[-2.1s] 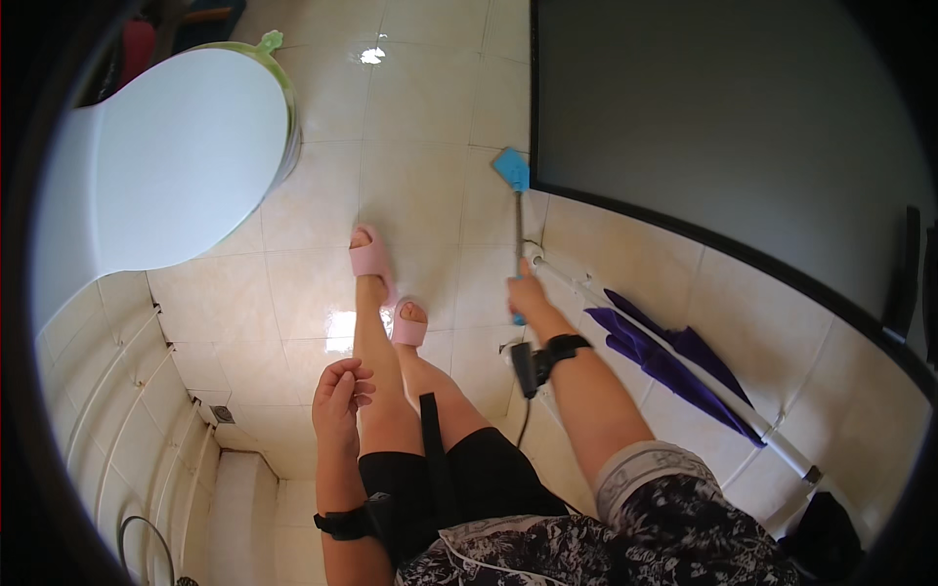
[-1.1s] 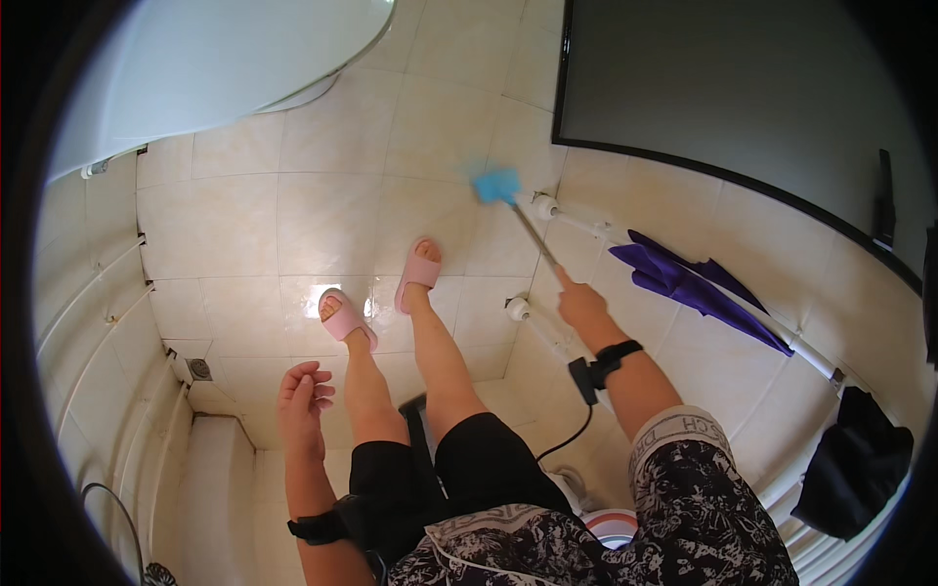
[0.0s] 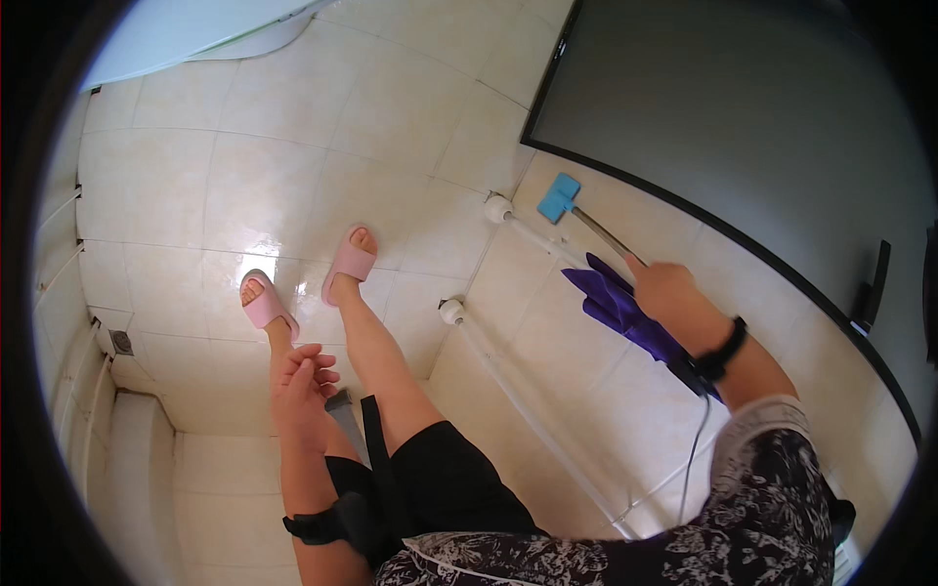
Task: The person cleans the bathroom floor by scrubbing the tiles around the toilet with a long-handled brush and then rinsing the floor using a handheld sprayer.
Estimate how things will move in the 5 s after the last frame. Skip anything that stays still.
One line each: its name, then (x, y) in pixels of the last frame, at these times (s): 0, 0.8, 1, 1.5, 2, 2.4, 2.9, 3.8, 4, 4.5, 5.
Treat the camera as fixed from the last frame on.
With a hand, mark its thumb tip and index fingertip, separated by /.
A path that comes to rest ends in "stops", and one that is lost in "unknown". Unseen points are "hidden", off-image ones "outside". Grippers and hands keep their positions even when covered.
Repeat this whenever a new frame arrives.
long-handled scrub brush with blue head: (604, 234) (617, 226) (634, 199) (600, 213) (593, 265) (532, 337) (547, 352) (543, 337) (517, 361) (499, 380) (538, 384)
left hand: (304, 363)/(311, 350) (334, 361)/(345, 345) (348, 369)/(359, 353) (325, 371)/(333, 353) (313, 381)/(326, 363) (270, 414)/(280, 397) (254, 409)/(264, 394) (386, 403)/(396, 392) (485, 442)/(484, 442) (464, 457)/(453, 430) (499, 443)/(496, 420)
right hand: (640, 280)/(631, 256) (646, 255)/(639, 242) (660, 247)/(652, 229) (619, 252)/(611, 241) (615, 310)/(611, 296) (575, 417)/(563, 378) (568, 394)/(567, 377) (561, 395)/(565, 364) (509, 413)/(504, 421) (458, 423)/(440, 414) (513, 391)/(507, 392)

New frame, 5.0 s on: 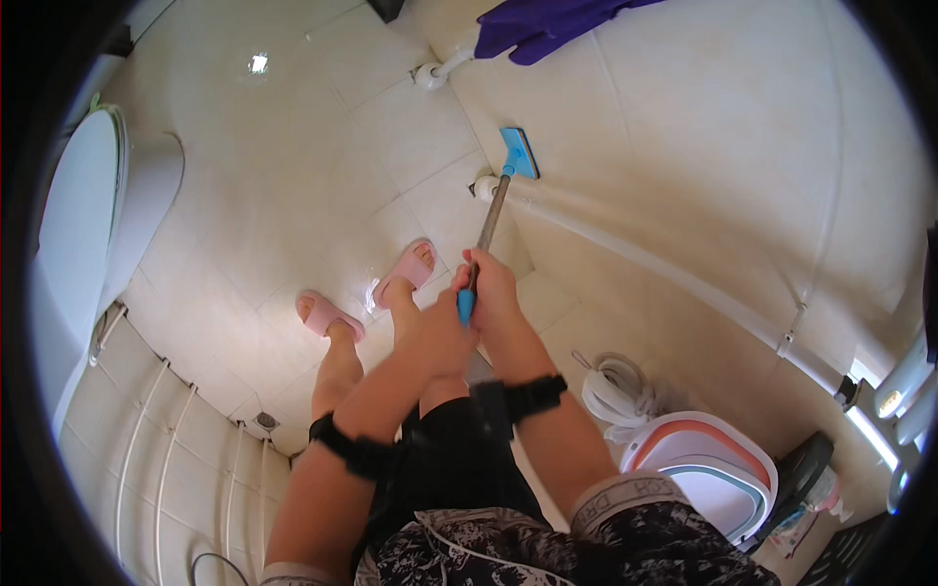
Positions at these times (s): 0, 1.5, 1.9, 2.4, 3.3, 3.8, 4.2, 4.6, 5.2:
long-handled scrub brush with blue head: (491, 223) (460, 224) (444, 181) (450, 240) (465, 332) (514, 286) (526, 303) (526, 303) (513, 296)
left hand: (465, 324)/(457, 297) (439, 331)/(437, 294) (427, 275)/(425, 248) (380, 390)/(377, 349) (406, 416)/(415, 399) (482, 377)/(480, 357) (497, 370)/(496, 357) (503, 356)/(501, 351) (494, 315)/(492, 327)
right hand: (470, 250)/(465, 256) (445, 254)/(453, 267) (438, 202)/(432, 211) (421, 290)/(405, 301) (438, 346)/(430, 354) (493, 304)/(486, 313) (504, 314)/(496, 324) (503, 312)/(496, 322) (496, 303)/(497, 303)

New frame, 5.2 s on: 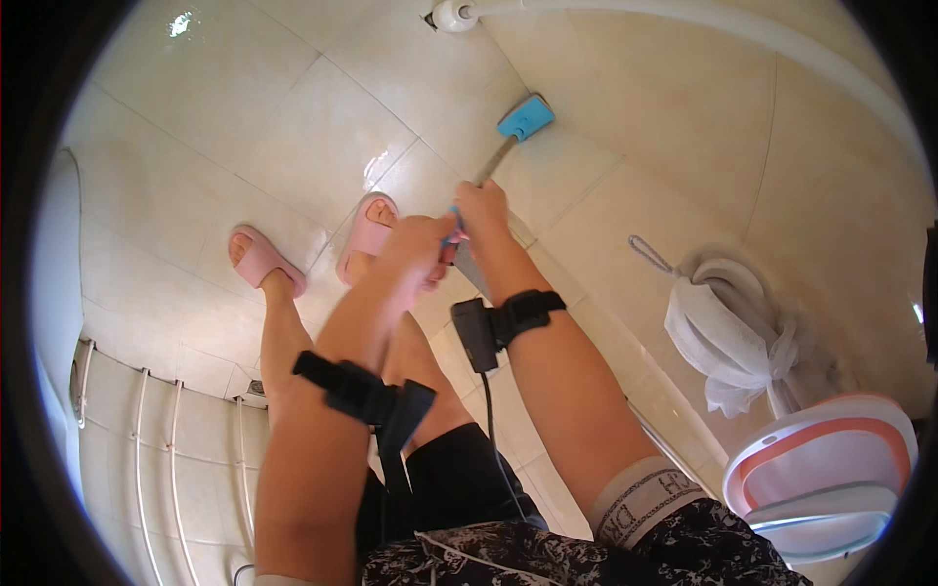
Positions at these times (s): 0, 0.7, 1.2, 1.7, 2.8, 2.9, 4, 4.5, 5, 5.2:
long-handled scrub brush with blue head: (487, 173) (381, 274) (454, 301) (366, 307) (474, 284) (476, 278) hidden hidden (430, 328) (390, 291)
left hand: (454, 217)/(458, 239) (361, 391)/(394, 397) (289, 412)/(304, 401) (335, 417)/(350, 409) (317, 395)/(329, 382) (317, 394)/(330, 382) unknown
right hand: (463, 190)/(466, 190) (376, 333)/(395, 277) (459, 326)/(461, 322) (396, 400)/(408, 368) (478, 345)/(482, 322) (479, 337)/(483, 314) unknown

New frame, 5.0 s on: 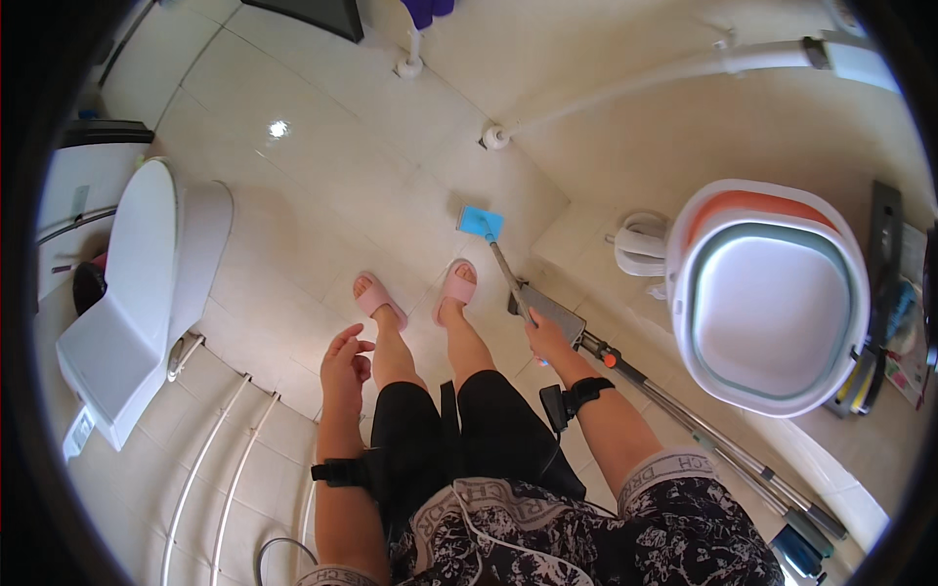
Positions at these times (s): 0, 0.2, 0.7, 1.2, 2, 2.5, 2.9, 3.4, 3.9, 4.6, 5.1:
long-handled scrub brush with blue head: (509, 277) (489, 265) (499, 233) (484, 232) (392, 235) (339, 253) (330, 268) (282, 203) (315, 104) (339, 174) (377, 359)
left hand: (355, 340)/(360, 326) (387, 325)/(395, 317) (359, 312)/(365, 305) (367, 306)/(374, 299) (354, 339)/(361, 331) (335, 396)/(339, 387) (301, 403)/(302, 395) (292, 365)/(293, 356) (296, 224)/(301, 214) (347, 274)/(349, 266) (425, 367)/(423, 356)
right hand: (526, 322)/(529, 307) (504, 306)/(507, 289) (517, 278)/(524, 260) (499, 271)/(508, 258) (423, 285)/(421, 254) (374, 282)/(368, 261) (364, 294)/(356, 271) (311, 229)/(315, 211) (330, 120)/(334, 107) (380, 137)/(360, 146) (383, 328)/(377, 336)

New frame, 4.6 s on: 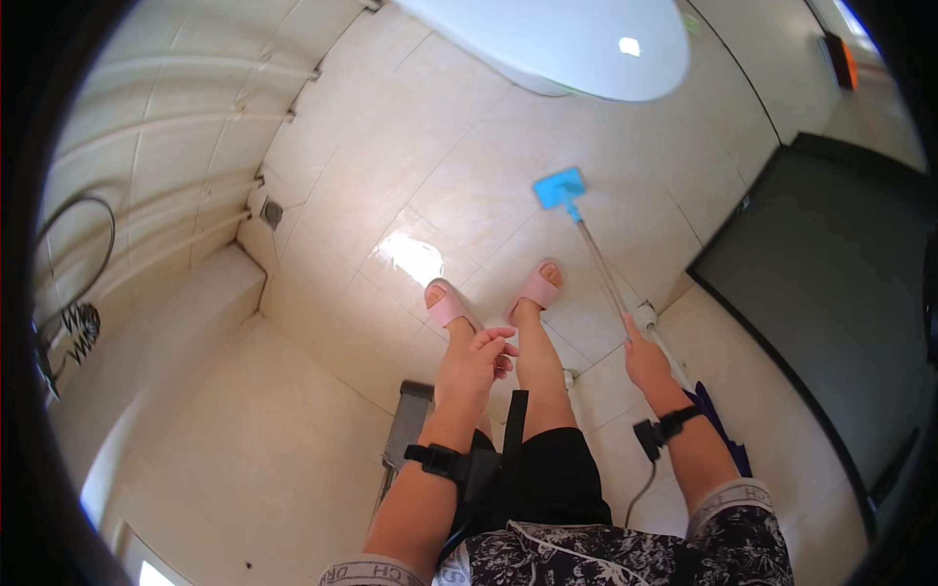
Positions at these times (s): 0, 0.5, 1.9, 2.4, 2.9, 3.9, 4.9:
long-handled scrub brush with blue head: (602, 270) (369, 283) (404, 449) (277, 520) (316, 512) (362, 535) (487, 532)
dark gray handheld sprayer: hidden hidden (83, 418) (83, 418) (83, 418) (71, 406) outside
left hand: (501, 340)/(509, 334) (387, 384)/(397, 378) (400, 497)/(405, 487) (285, 506)/(303, 508) (327, 519)/(331, 527) (394, 554)/(395, 548) (512, 538)/(514, 534)
right hand: (631, 345)/(629, 314) (415, 311)/(401, 291) (476, 488)/(451, 443) (300, 543)/(290, 516) (161, 468)/(166, 448) (80, 411)/(71, 401) outside/(268, 579)

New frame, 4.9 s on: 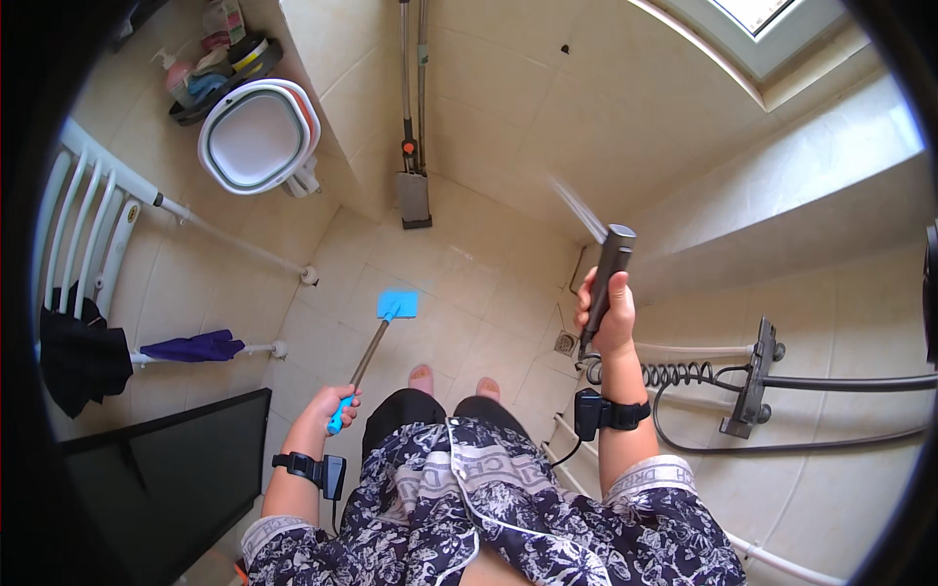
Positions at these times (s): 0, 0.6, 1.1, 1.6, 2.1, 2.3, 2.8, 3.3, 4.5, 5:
long-handled scrub brush with blue head: (365, 362) (383, 344) (390, 324) (373, 344) (357, 361) (358, 359) (352, 364) (357, 363) (366, 365) (364, 368)
dark gray handheld sprayer: (607, 281) (506, 289) (560, 258) (524, 284) (468, 311) (474, 307) (468, 307) (509, 300) (451, 343) (449, 337)
left hand: (352, 385)/(357, 392) (369, 372)/(376, 378) (374, 361)/(382, 364) (361, 378)/(368, 383) (351, 388)/(357, 393) (353, 386)/(357, 391) (349, 391)/(351, 395) (352, 392)/(355, 395) (359, 392)/(364, 397) (360, 392)/(362, 398)
right hand: (625, 274)/(590, 280) (519, 277)/(494, 303) (569, 247)/(546, 265) (538, 268)/(512, 291) (483, 312)/(464, 326) (494, 311)/(468, 322) (487, 319)/(463, 323) (514, 295)/(499, 309) (458, 348)/(455, 366) (455, 343)/(450, 361)

